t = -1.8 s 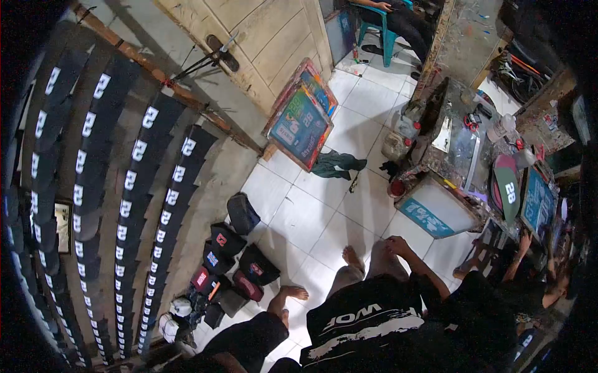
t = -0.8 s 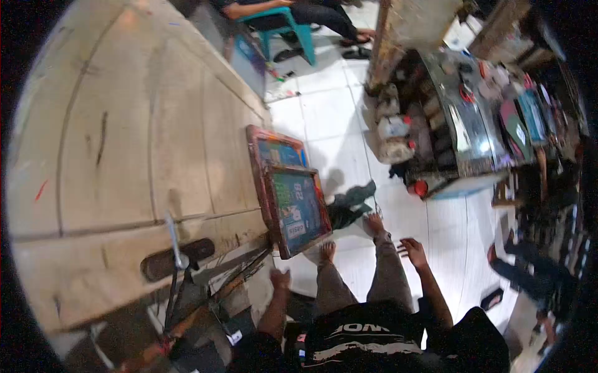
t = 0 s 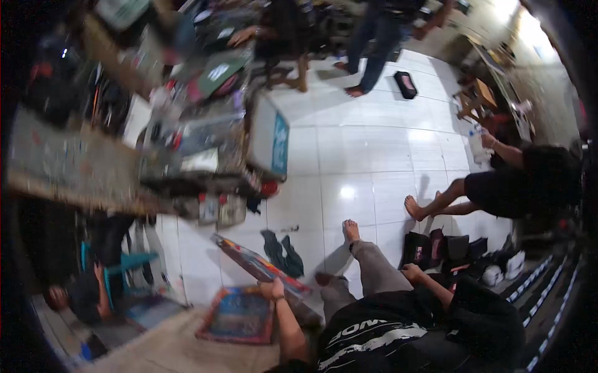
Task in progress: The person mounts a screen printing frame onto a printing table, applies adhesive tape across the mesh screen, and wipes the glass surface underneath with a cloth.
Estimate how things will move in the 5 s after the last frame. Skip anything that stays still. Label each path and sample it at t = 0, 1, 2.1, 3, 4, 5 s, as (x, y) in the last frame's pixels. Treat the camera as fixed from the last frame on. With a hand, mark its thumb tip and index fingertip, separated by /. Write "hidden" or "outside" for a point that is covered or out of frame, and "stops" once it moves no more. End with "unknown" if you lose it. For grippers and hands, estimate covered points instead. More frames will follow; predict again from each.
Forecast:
wooden screen printing frame with blue mesh: (261, 264) (437, 123) (504, 66) (491, 78) (495, 81) (497, 85)
left hand: (273, 273)/(260, 277) (445, 88)/(452, 89) (473, 37)/(472, 43) (484, 49)/(478, 48) (489, 56)/(486, 53) (492, 62)/(492, 58)
right hand: (398, 272)/(399, 270) (453, 121)/(458, 122) (521, 67)/(522, 71) (509, 85)/(508, 89) (509, 95)/(509, 97) (481, 97)/(481, 101)

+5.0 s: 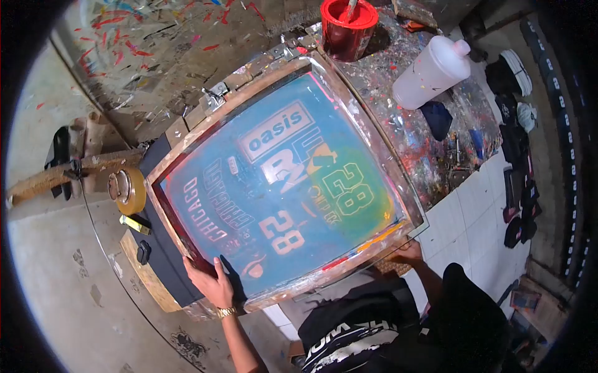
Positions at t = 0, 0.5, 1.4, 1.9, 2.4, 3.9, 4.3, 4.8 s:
white plastic bottle: (430, 73) (430, 73) (430, 73) (430, 73) (430, 73) (426, 73) (400, 34) (400, 27)
wooden stool: (391, 265) (377, 266) (345, 266) (345, 266) (345, 266) hidden hidden hidden
left hand: (214, 259)/(184, 259) (201, 265)/(185, 263) (274, 318)/(277, 322) (335, 311)/(333, 317) (378, 321)/(378, 316) (352, 309)/(350, 317) (360, 304)/(349, 315) (301, 192)/(288, 190)
right hand: (391, 249)/(395, 240) (406, 233)/(406, 231) (409, 246)/(419, 247) (409, 263)/(418, 257) (434, 298)/(433, 298) (444, 81)/(452, 42) (410, 32)/(412, 3) (406, 18)/outside

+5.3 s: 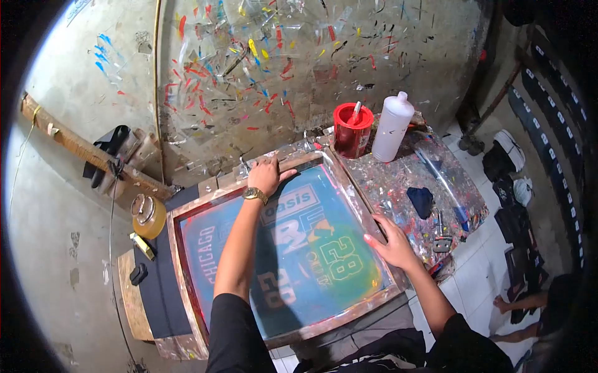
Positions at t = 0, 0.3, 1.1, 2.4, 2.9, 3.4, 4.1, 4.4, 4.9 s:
metal screw clamp: (441, 241) (441, 241) (447, 219) (278, 172) stops
left hand: (295, 171)/(275, 164) (295, 171)/(274, 165) (296, 170)/(275, 168) (275, 177)/(265, 162) (275, 179)/(269, 165) (269, 179)/(270, 165) stops
right hand: (369, 236)/(376, 214) (367, 235)/(374, 215) (441, 220)/(440, 218) (268, 157)/(276, 156) (275, 139)/(280, 153) (267, 149)/(268, 147) (266, 155)/(272, 152) (259, 153)/(277, 157) (267, 155)/(274, 154)

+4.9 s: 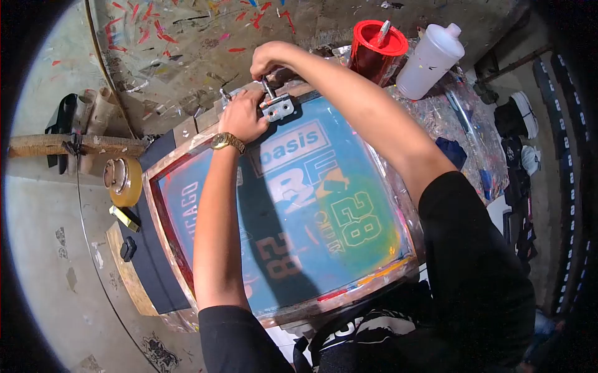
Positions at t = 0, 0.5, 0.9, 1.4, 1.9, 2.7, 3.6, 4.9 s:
wooden screen printing frame with blue mesh: (280, 205) (276, 208) (275, 209) (271, 209) (268, 210) (270, 211) (266, 212) (277, 224)
left hand: (261, 115)/(261, 99) (262, 118)/(259, 101) (261, 117)/(258, 98) (263, 115)/(261, 98) (262, 116)/(260, 97) (262, 114)/(261, 93) (264, 115)/(258, 97) (204, 310)/(196, 314)
right hand: (258, 83)/(267, 80) (255, 80)/(256, 73) (253, 84)/(254, 77) (254, 84)/(256, 73) (244, 87)/(267, 81) (246, 83)/(274, 75) (257, 81)/(271, 72) (408, 238)/(420, 213)

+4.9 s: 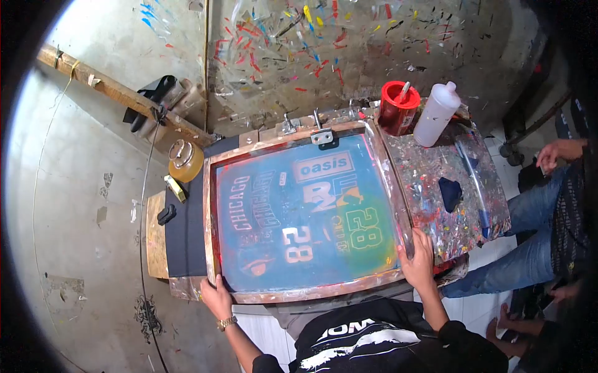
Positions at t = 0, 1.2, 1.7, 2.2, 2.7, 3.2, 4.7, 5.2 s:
wooden screen printing frame with blue mesh: (304, 214) (308, 215) (301, 181) (293, 144) (285, 105) (279, 88) hidden (305, 216)
left hand: (218, 276)/(208, 279) (201, 275)/(191, 278) unknown

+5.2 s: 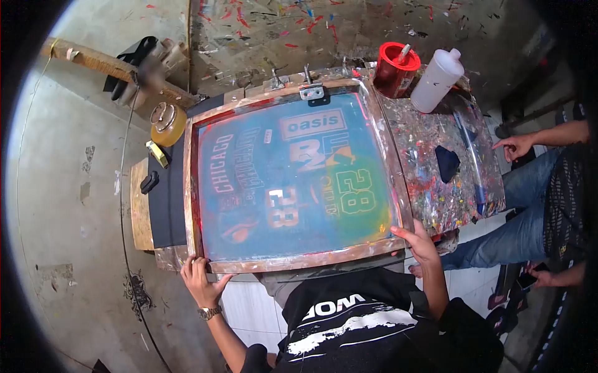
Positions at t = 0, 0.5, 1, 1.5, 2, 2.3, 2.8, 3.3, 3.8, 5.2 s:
wooden screen printing frame with blue mesh: (292, 177) (294, 175) (294, 172) (262, 183) (270, 179) (281, 167) (273, 174) (276, 174) (285, 169) (279, 178)
round glass ashtray: (163, 116) (163, 116) (163, 116) (163, 116) (163, 116) (162, 113) (146, 189) (156, 203) stops
roll of yellowish adhesive tape: (168, 126) (168, 126) (168, 126) (168, 126) (168, 126) (168, 126) (168, 126) (163, 124) (167, 127) (261, 204)
left hand: (234, 272)/(206, 261) (233, 273)/(204, 261) (232, 275)/(202, 264) (232, 275)/(206, 266) (176, 142)/(155, 141) (171, 110)/(145, 117) (152, 185)/(129, 185) (175, 132)/(159, 118) (188, 120)/(170, 104) (278, 221)/(272, 191)
right hand: (394, 228)/(394, 216) (396, 228)/(397, 217) (396, 230)/(396, 220) (394, 228)/(406, 228) (392, 223)/(412, 233) (390, 218)/(410, 234) (389, 217)/(414, 229) (394, 218)/(412, 227) (389, 220)/(410, 228) (301, 219)/(301, 164)

